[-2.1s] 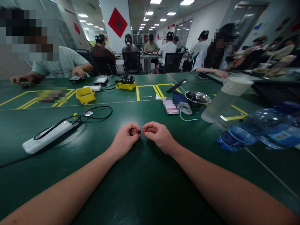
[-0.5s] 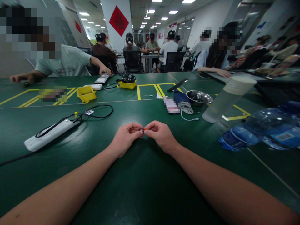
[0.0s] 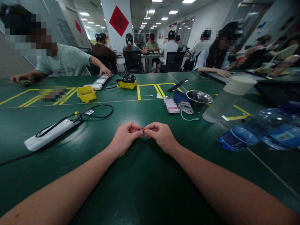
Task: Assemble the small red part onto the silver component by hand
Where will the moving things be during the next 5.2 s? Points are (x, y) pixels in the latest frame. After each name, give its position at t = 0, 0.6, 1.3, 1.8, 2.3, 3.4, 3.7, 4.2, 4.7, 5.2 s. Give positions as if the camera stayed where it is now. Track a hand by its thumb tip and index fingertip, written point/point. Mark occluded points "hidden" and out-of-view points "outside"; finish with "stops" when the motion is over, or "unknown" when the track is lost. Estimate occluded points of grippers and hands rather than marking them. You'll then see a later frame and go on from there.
small silver and black component: (143, 131) (142, 129) (139, 130) hidden hidden hidden hidden hidden (136, 138) (146, 136)
small red part: (143, 129) (142, 127) (138, 126) (138, 128) hidden hidden hidden hidden (136, 133) (150, 132)
left hand: (144, 133)/(141, 130) (142, 130)/(140, 129) (140, 129)/(138, 126) (138, 129)/(138, 127) (140, 132)/(144, 132) (142, 140)/(140, 139) (104, 142)/(102, 143) (52, 142)/(64, 138) (133, 123)/(138, 121) (144, 142)/(148, 133)
right hand: (146, 131)/(145, 130) (146, 131)/(143, 128) (147, 131)/(144, 128) (146, 131)/(143, 130) (147, 132)/(143, 130) (148, 131)/(145, 130) (146, 132)/(144, 132) (146, 133)/(143, 132) (148, 130)/(145, 129) (152, 135)/(148, 127)

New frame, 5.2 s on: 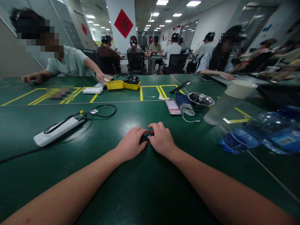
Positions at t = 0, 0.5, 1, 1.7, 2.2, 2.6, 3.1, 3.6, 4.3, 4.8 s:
small silver and black component: (148, 136) (140, 133) (143, 131) stops
left hand: (146, 141)/(150, 133) (141, 135)/(146, 132) (143, 133)/(145, 131) (143, 131)/(146, 126) (145, 131)/(145, 126) (145, 131)/(146, 127) (145, 132)/(146, 127) (145, 131)/(146, 125) (143, 128)/(146, 125) (144, 132)/(145, 128)
right hand: (154, 135)/(149, 128) (150, 135)/(148, 134) (149, 133)/(146, 129) (147, 132)/(146, 129) (148, 131)/(147, 128) (148, 131)/(146, 129) (147, 132)/(146, 129) (147, 132)/(146, 129) (151, 129)/(147, 128) (148, 131)/(147, 129)

